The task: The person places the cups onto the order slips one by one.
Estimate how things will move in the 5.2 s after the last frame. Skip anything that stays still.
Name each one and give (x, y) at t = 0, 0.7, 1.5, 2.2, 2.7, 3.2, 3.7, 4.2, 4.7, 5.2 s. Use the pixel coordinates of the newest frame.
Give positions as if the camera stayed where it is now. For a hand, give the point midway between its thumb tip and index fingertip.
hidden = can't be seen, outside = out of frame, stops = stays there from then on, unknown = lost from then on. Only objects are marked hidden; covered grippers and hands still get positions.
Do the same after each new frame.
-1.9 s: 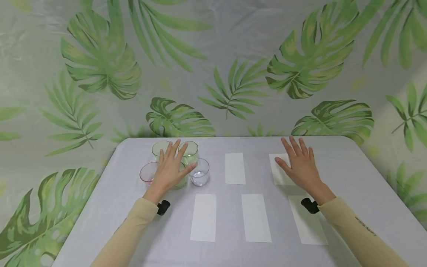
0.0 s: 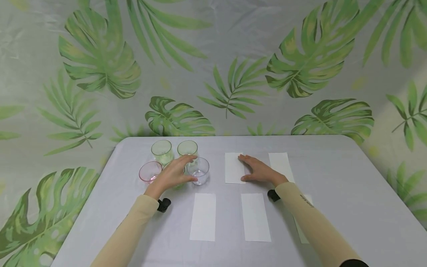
clear glass cup: (198, 171) (209, 167) (231, 161) (235, 160) stops
left hand: (201, 167) (211, 163) (233, 157) (237, 156) (237, 155) (225, 155) (196, 157) (179, 166) (178, 170) (179, 170)
right hand: (243, 167) (243, 167) (244, 167) (243, 167) (242, 166) (248, 164) (267, 160) (285, 163) (287, 167) (286, 169)

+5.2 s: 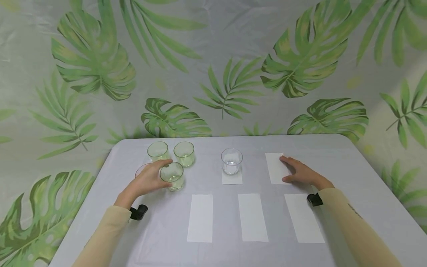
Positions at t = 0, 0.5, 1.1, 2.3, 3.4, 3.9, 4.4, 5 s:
green glass cup: (173, 177) (192, 175) (225, 176) (272, 163) (282, 161) stops
left hand: (176, 172) (195, 171) (227, 173) (276, 159) (285, 155) (283, 152) (258, 150) (193, 162)
right hand: (283, 168) (283, 168) (283, 168) (284, 168) (283, 168) (284, 167) (285, 166) (298, 174)

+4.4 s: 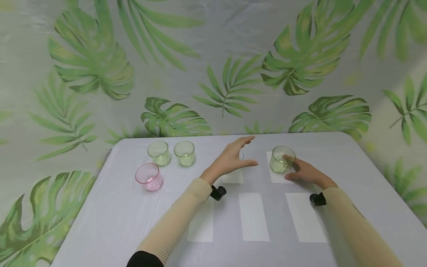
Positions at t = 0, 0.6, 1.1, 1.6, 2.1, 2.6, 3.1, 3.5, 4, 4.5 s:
pink glass cup: (149, 177) (149, 177) (149, 177) (149, 177) (149, 177) (148, 177) (158, 178) (184, 180) (217, 187) (250, 195)
left hand: (258, 149) (192, 162) (153, 173) (146, 177) (149, 175) (150, 175) (159, 175) (183, 177) (217, 184) (249, 190)
right hand: (286, 165) (300, 173) (309, 188) (311, 206) (311, 212) stops

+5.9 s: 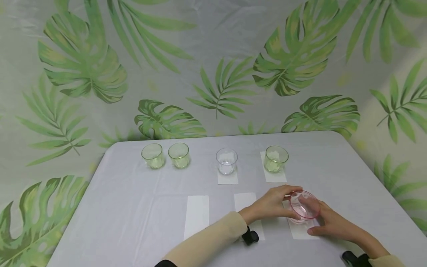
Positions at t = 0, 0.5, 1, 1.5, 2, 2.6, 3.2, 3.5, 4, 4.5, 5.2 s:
green glass cup: (179, 156) (179, 156) (179, 156) (179, 156) (179, 156) (179, 156) (179, 156) (179, 156) (179, 156) (179, 159) (186, 166)
left hand: (302, 201) (304, 202) (294, 198) (256, 184) (205, 162) (183, 151) (182, 150) (181, 151) (181, 152) (180, 154) (187, 163)
right hand: (302, 212) (304, 211) (309, 212) (316, 205) (304, 197) (277, 197) (257, 205) (255, 209) (254, 211) (254, 214) (253, 215)

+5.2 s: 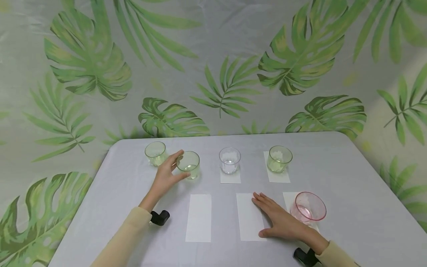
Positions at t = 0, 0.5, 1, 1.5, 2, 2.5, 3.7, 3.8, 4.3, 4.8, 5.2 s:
green glass cup: (189, 165) (199, 171) (217, 181) (235, 192) (247, 202) (253, 208) stops
left hand: (190, 162) (201, 168) (218, 177) (236, 187) (249, 197) (254, 204) (223, 181) (216, 176) (182, 159) (160, 154) (155, 153)
right hand: (256, 215) (256, 214) (256, 214) (256, 215) (257, 214) (258, 214) (259, 203) (258, 202) (246, 198) (222, 201) (206, 205)

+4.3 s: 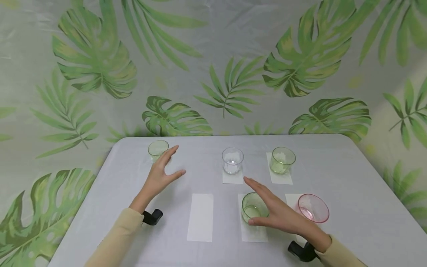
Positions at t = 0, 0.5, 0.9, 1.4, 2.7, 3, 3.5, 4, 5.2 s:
green glass cup: (158, 151) (158, 151) (158, 151) (158, 151) (159, 157) (163, 161) (172, 172) (181, 184) (199, 209)
left hand: (185, 158) (163, 153) (158, 151) (159, 149) (161, 152) (164, 157) (172, 169) (182, 181) (199, 204)
right hand: (249, 198) (225, 201) (209, 204) (203, 210) (209, 215) stops

